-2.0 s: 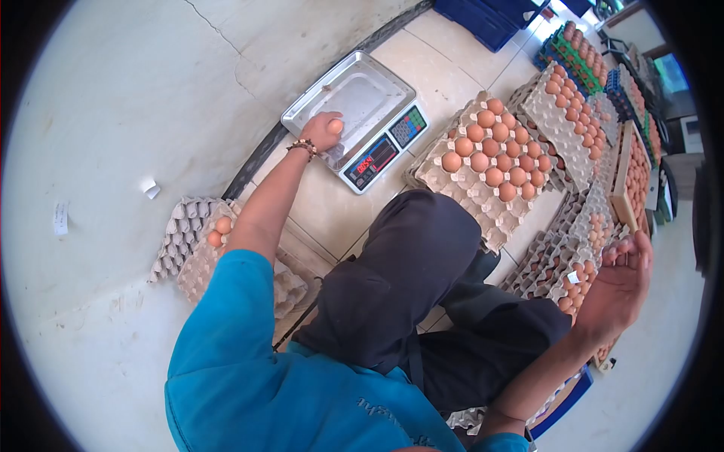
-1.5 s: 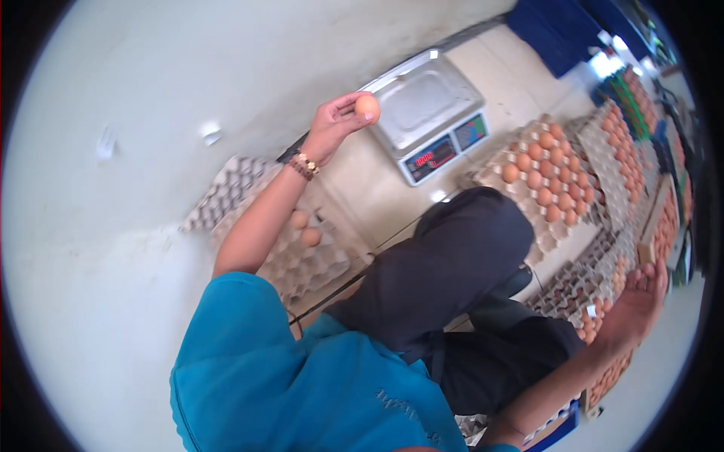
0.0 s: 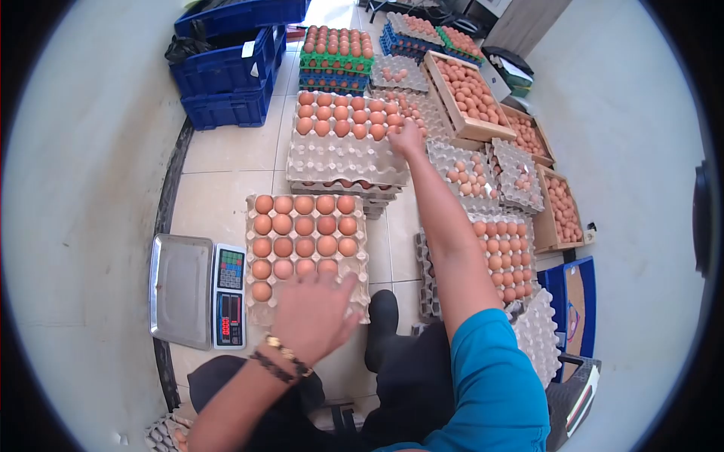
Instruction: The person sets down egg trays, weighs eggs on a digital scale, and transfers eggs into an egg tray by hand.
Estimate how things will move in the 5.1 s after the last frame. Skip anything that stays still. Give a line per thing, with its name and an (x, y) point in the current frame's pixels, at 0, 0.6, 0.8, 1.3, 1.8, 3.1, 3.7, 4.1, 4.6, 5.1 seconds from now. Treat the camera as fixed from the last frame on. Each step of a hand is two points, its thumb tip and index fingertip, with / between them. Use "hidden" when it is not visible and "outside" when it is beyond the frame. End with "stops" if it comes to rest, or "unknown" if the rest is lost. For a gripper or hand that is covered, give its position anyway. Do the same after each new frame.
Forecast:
brown egg: (395, 131) (409, 115) (410, 118) (412, 128) (325, 241) (302, 302) stops
brown egg: hidden hidden (392, 119) (396, 116) (286, 260) (276, 288) (276, 303) (280, 308) stops
left hand: (355, 310)/(348, 276) (356, 328)/(347, 293) (356, 323)/(346, 287) (340, 312)/(334, 278) (304, 270)/(309, 223) (282, 289)/(284, 274) (269, 260)/(255, 244) (281, 275)/(268, 254) (291, 251)/(277, 235) (312, 255)/(296, 241)
right hand: (391, 130)/(399, 124) (411, 98)/(405, 105) (394, 111)/(402, 116) (405, 114)/(401, 110) (297, 238)/(298, 234) (284, 301)/(273, 279) (287, 311)/(274, 296) (288, 277)/(292, 272) (340, 132)/(341, 123) (337, 104)/(347, 109)

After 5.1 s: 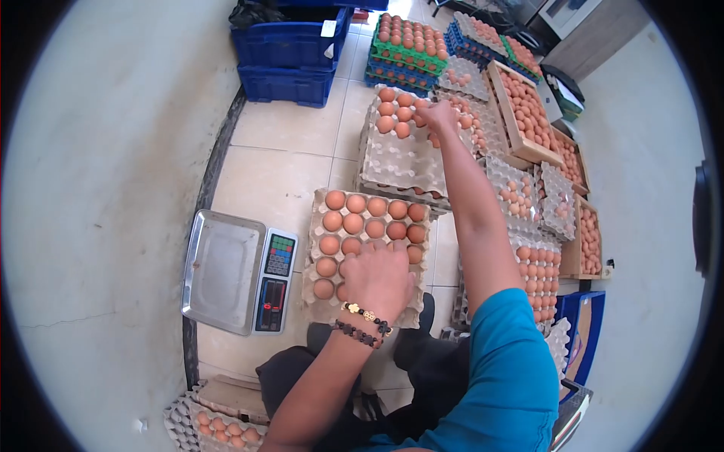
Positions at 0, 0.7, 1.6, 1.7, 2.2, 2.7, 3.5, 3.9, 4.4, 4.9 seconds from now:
brown egg: (428, 148) (445, 186) (462, 308) (465, 306) (436, 297) (432, 290) (359, 295) (178, 414) (239, 450) (252, 450)
brown egg: (421, 118) (428, 177) (414, 292) (407, 294) (391, 301) (386, 302) (330, 323) (182, 428) outside outside
left hand: (407, 273)/(391, 257) (415, 235)/(404, 185) (399, 279)/(431, 261) (396, 287)/(423, 265) (395, 281)/(414, 280) (381, 274)/(409, 285) (336, 306)/(366, 287) (153, 427)/(172, 404) outside/(233, 447) outside
right hand: (421, 109)/(429, 116) (441, 169)/(437, 178) (478, 312)/(467, 286) (478, 310)/(461, 291) (467, 296)/(434, 273) (429, 312)/(427, 279) (478, 279)/(437, 259) (517, 253)/(474, 236) (503, 251)/(465, 240) unknown

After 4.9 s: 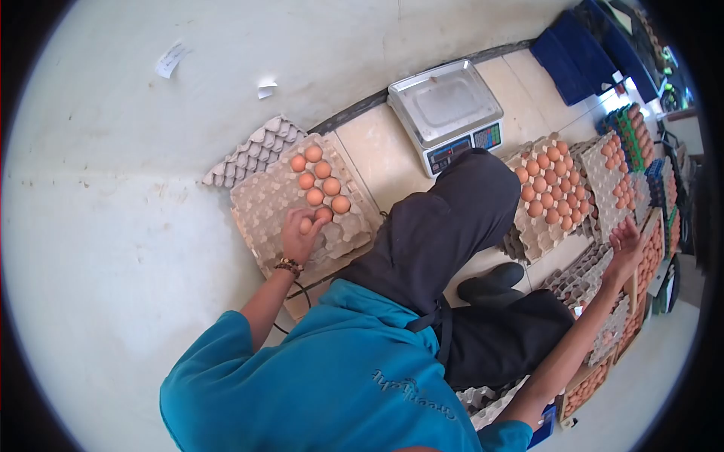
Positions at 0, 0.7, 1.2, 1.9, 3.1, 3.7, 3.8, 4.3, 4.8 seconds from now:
brown egg: (305, 225) (304, 222) (294, 213) hidden hidden hidden hidden hidden hidden
brown egg: hidden hidden hidden (634, 196) hidden (584, 211) (570, 224) (561, 230) (561, 230)
brown egg: hidden hidden hidden (616, 141) (616, 139) (593, 223) (577, 237) (572, 239) (549, 223)
left hand: (325, 221)/(313, 211) (321, 218)/(305, 216) (309, 213)/(294, 212) (595, 239)/(601, 224) (575, 245)/(582, 226) (557, 271)/(549, 268) (550, 275)/(543, 274) stops

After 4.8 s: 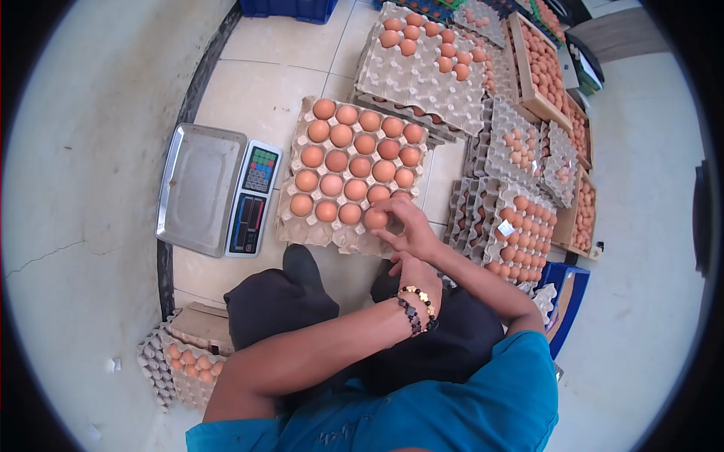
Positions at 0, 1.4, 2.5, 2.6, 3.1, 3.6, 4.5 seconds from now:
brown egg: (432, 28) (416, 20) (396, 223) stops
brown egg: (414, 20) hidden (421, 219) (428, 208) (445, 101) (446, 125) (447, 190)
brown egg: (448, 36) (448, 36) (448, 36) (448, 36) (448, 36) (449, 38) (413, 171)
left hand: (415, 290)/(411, 284) (400, 262)/(396, 257) (406, 290)/(402, 285) (406, 291)/(401, 287) (408, 286)/(404, 283) (403, 277)/(397, 276) (424, 186)/(422, 149)
right hand: (378, 234)/(378, 210) (409, 16)/(433, 20) (407, 225)/(404, 212) (426, 194)/(412, 199) (448, 89)/(439, 84) (442, 32)/(452, 33) (444, 156)/(427, 162)

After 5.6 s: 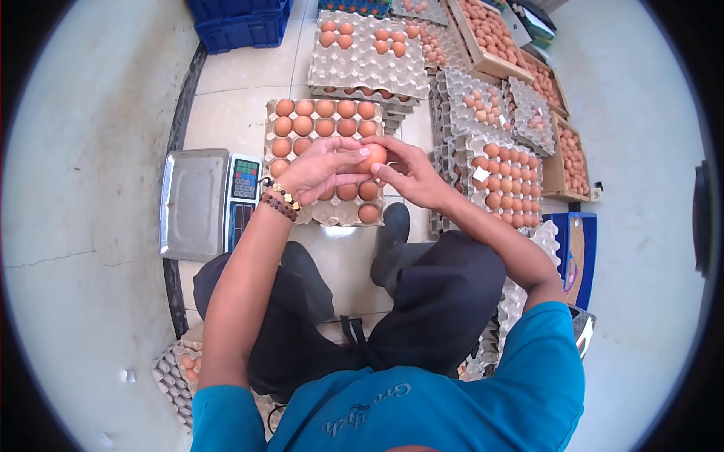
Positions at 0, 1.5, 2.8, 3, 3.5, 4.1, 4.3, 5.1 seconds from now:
brown egg: (372, 158) (347, 214) stops
brown egg: (398, 49) (406, 52) (398, 34) (390, 52) (337, 131) (321, 213) stops
brown egg: (381, 34) (381, 34) (380, 21) (366, 40) (297, 117) (270, 130) (270, 128) (277, 129)
left hand: (364, 148)/(370, 148) (337, 122)/(333, 106) (342, 128)/(338, 117) (336, 97)/(322, 66) (293, 117)/(305, 101) (267, 119)/(277, 114) (269, 119)/(277, 113) (281, 122)/(286, 113)
right hand: (374, 168)/(364, 144) (398, 53)/(404, 48) (385, 12)/(388, 23) (374, 25)/(368, 42) (338, 105)/(315, 121) (329, 224)/(315, 208) (327, 225)/(316, 215) (326, 219)/(326, 215)

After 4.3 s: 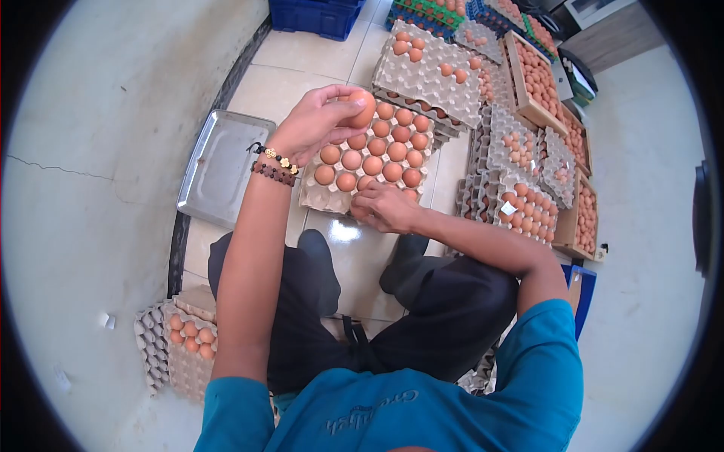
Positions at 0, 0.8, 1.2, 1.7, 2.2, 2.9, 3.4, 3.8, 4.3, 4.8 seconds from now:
brown egg: (358, 108) (365, 111) (366, 113) (372, 114) (366, 107) (344, 182) (351, 188) (346, 187) (323, 146) (232, 178)
left hand: (362, 100)/(363, 98) (373, 106)/(370, 101) (374, 108)/(372, 101) (379, 110)/(375, 101) (370, 98)/(375, 93) (344, 179)/(350, 169) (349, 183)/(360, 174) (339, 149)/(337, 142) (291, 150)/(315, 114) (240, 182)/(229, 166)
right hand: (367, 219)/(359, 206) (368, 213)/(368, 209) (371, 217)/(366, 212) (364, 216)/(364, 208) (365, 217)/(362, 204) (366, 202)/(367, 181) (351, 204)/(346, 176) (346, 201)/(336, 180) (326, 147)/(324, 132) (391, 131)/(391, 124)

